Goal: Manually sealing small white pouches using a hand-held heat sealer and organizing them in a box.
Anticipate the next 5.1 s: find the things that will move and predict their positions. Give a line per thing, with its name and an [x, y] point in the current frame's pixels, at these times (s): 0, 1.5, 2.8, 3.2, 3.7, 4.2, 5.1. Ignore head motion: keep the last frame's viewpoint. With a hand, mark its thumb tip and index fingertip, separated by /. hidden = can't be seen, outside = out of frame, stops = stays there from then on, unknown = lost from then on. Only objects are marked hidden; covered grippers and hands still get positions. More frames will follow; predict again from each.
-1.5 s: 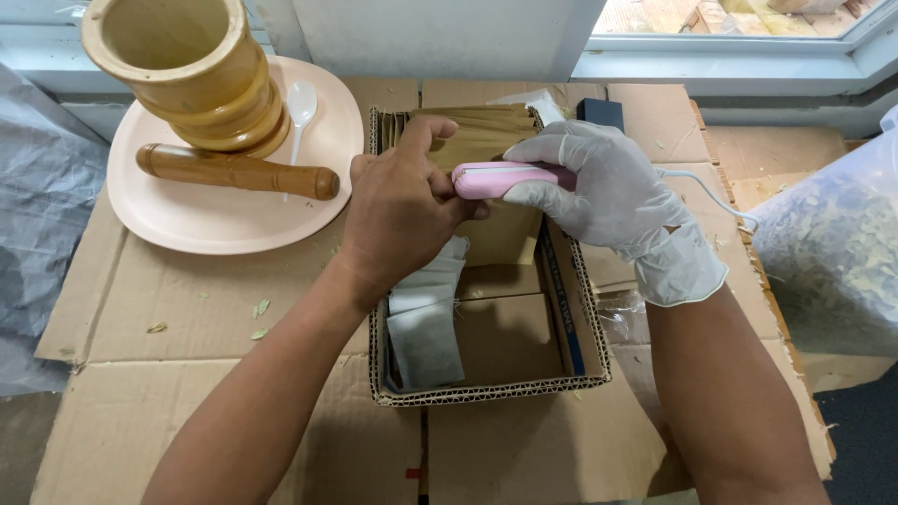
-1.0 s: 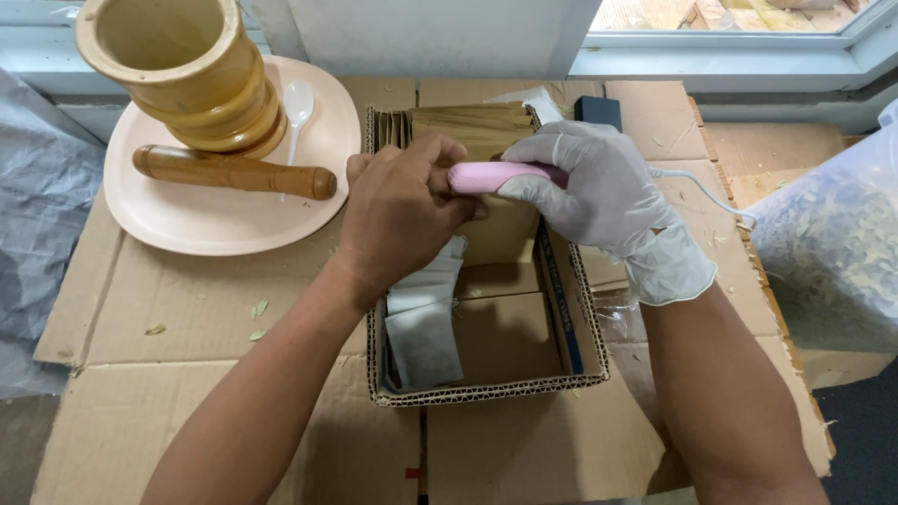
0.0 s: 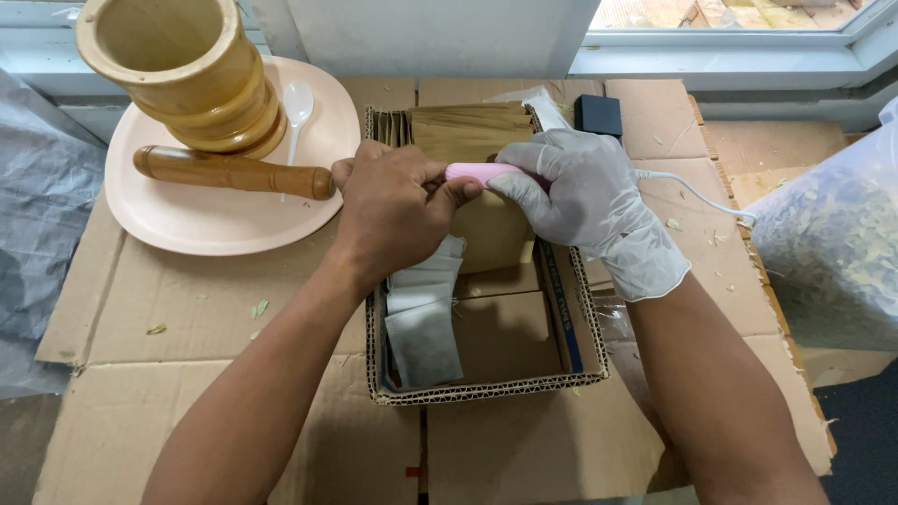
left hand: [487, 177]/[435, 213] [477, 182]/[437, 209] [480, 186]/[453, 207] [479, 183]/[456, 207] [482, 183]/[450, 212] [477, 182]/[450, 212] [478, 183]/[456, 205]

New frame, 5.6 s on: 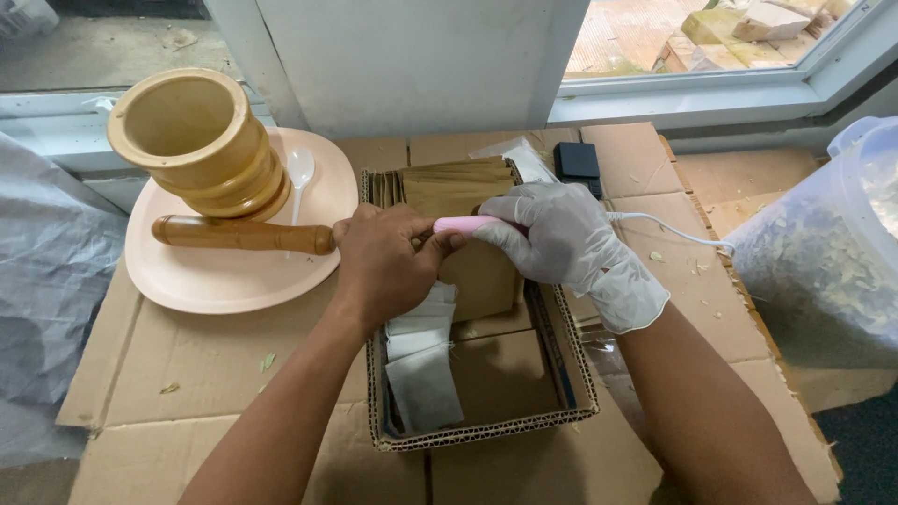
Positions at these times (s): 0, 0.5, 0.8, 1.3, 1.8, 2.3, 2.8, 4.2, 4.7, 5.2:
pink hand-held heat sealer: [501, 223] [501, 224] [502, 223] [504, 221] [513, 208] [512, 206] [510, 208] [510, 217] [512, 218] [565, 219]
left hand: [460, 232]/[443, 256] [461, 235]/[445, 251] [463, 234]/[443, 253] [461, 232]/[443, 235] [473, 214]/[446, 202] [467, 203]/[448, 199] [466, 205]/[451, 202] [464, 215]/[447, 187] [464, 219]/[451, 186] [485, 232]/[476, 169]
right hand: [480, 225]/[479, 214] [479, 224]/[479, 216] [478, 225]/[478, 215] [480, 223]/[478, 207] [490, 215]/[491, 182] [491, 216]/[490, 178] [485, 218]/[487, 180] [484, 232]/[484, 191] [481, 236]/[484, 193] [517, 245]/[527, 179]

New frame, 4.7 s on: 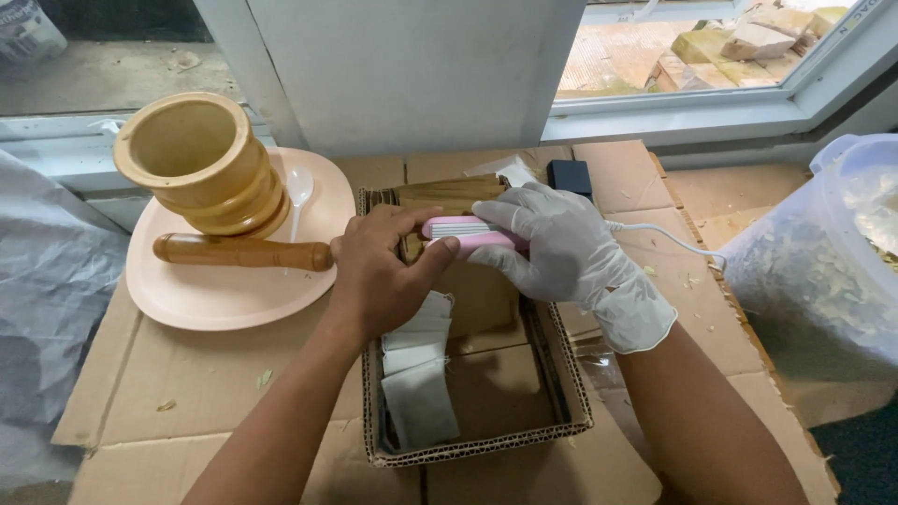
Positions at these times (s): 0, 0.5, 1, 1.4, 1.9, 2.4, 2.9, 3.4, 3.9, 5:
pink hand-held heat sealer: [505, 237] [554, 238] [682, 250] [693, 258] [671, 266] [681, 257] [672, 300] stops
brown kraft paper pouch: [481, 295] [482, 297] [482, 297] [482, 297] [482, 297] [482, 297] [482, 297] [462, 281] [473, 275] [472, 289]
left hand: [460, 237]/[447, 205] [480, 249]/[471, 189] [621, 258]/[627, 206] [644, 258]/[659, 230] [632, 267]/[646, 250] [598, 248]/[614, 228] [443, 261]/[436, 224] [431, 268]/[431, 228] [441, 268]/[433, 230] [446, 264]/[453, 261]
right hand: [476, 253]/[479, 211] [512, 262]/[521, 197] [636, 273]/[668, 221] [653, 281]/[681, 259] [638, 286]/[668, 265] [658, 253]/[668, 231] [486, 265]/[485, 225] [456, 272]/[449, 229] [476, 249]/[463, 223] [482, 293]/[486, 255]

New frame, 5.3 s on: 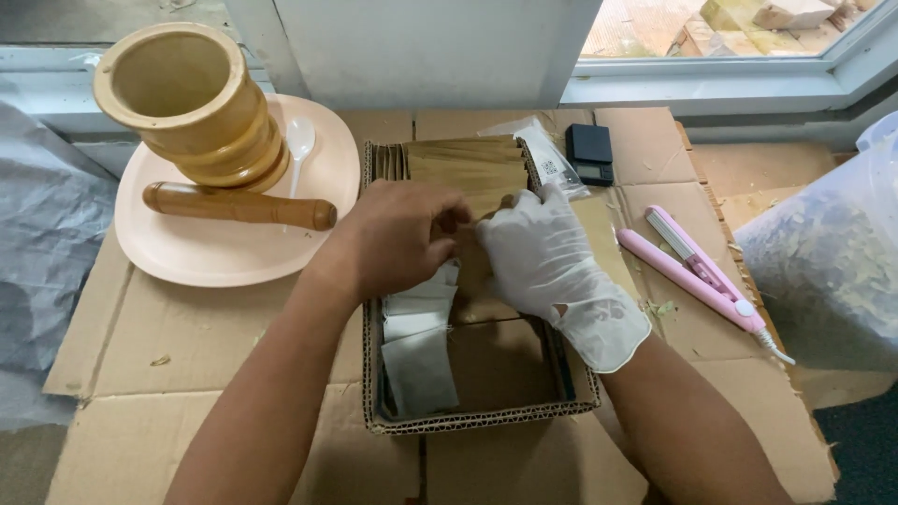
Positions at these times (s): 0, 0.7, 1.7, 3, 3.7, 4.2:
brown kraft paper pouch: [474, 260] [469, 251] [482, 255] [495, 247] stops
left hand: [450, 239]/[461, 232] [431, 244]/[432, 248] [437, 226]/[438, 224] [443, 226]/[439, 175] [420, 272]/[433, 256] [418, 285]/[422, 264]
right hand: [497, 266]/[495, 246] [487, 278]/[497, 240] [499, 259]/[514, 225] [491, 269]/[483, 184] [471, 274]/[470, 248] [461, 290]/[471, 257]

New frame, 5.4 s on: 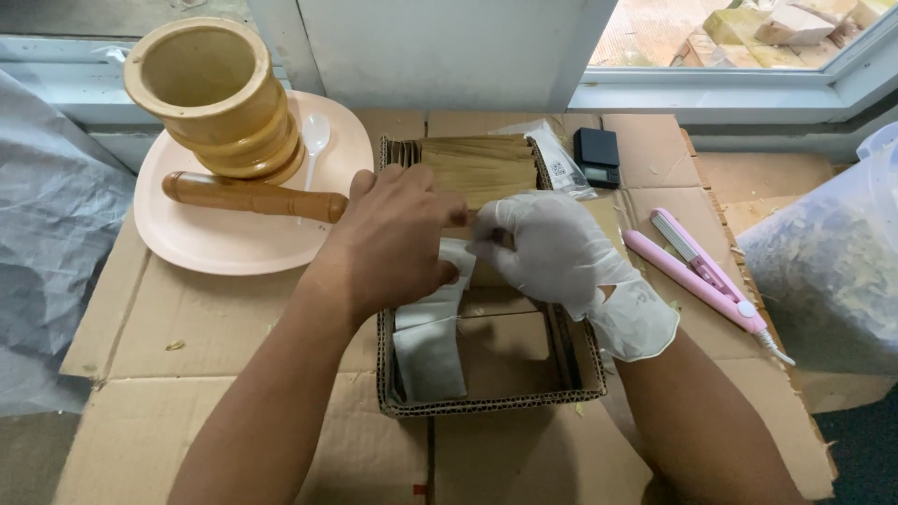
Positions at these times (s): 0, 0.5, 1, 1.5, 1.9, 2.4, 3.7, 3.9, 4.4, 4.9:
small white pouch: [456, 258] [490, 252] [506, 259] [507, 257] [502, 263] [500, 267] [485, 263] [481, 256] [476, 256] [481, 261]
left hand: [452, 270]/[457, 226] [490, 284]/[499, 216] [462, 262]/[467, 251] [462, 250]/[450, 260] [475, 246]/[442, 251] [473, 277]/[437, 175] [454, 246]/[433, 180] [455, 244]/[432, 182] [456, 245]/[434, 179] [463, 249]/[436, 182]
right hand: [480, 253]/[481, 242] [525, 231]/[520, 235] [540, 233]/[537, 230] [542, 230]/[536, 231] [537, 235]/[534, 240] [525, 250]/[537, 232] [497, 322]/[503, 313] [480, 319]/[481, 302] [476, 310]/[479, 296] [495, 300]/[507, 298]

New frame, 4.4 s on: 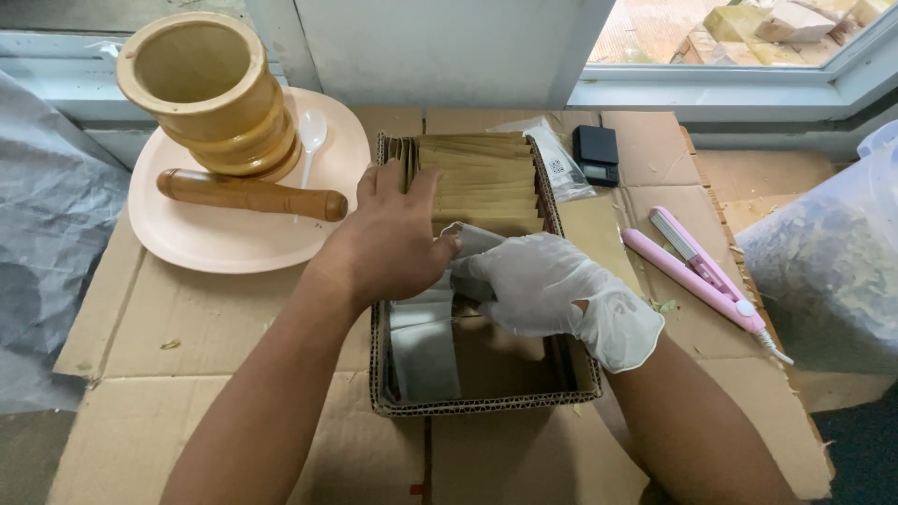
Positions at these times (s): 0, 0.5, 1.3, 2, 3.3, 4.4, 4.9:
pink hand-held heat sealer: [697, 275] [697, 275] [697, 275] [697, 275] [697, 275] [716, 242] [705, 247]
small white pouch: [476, 254] [481, 259] [482, 261] [488, 255] [501, 272] [501, 272] hidden
left hand: [456, 243]/[434, 177] [463, 247]/[436, 180] [460, 257]/[436, 185] [463, 258]/[438, 187] [489, 261]/[495, 206] [627, 240]/[646, 211] [668, 273]/[682, 220]
right hand: [476, 308]/[478, 294] [494, 298]/[506, 297] [498, 260]/[503, 222] [503, 243]/[513, 221] [535, 249]/[533, 213] [683, 237]/[700, 212] [683, 259]/[703, 225]

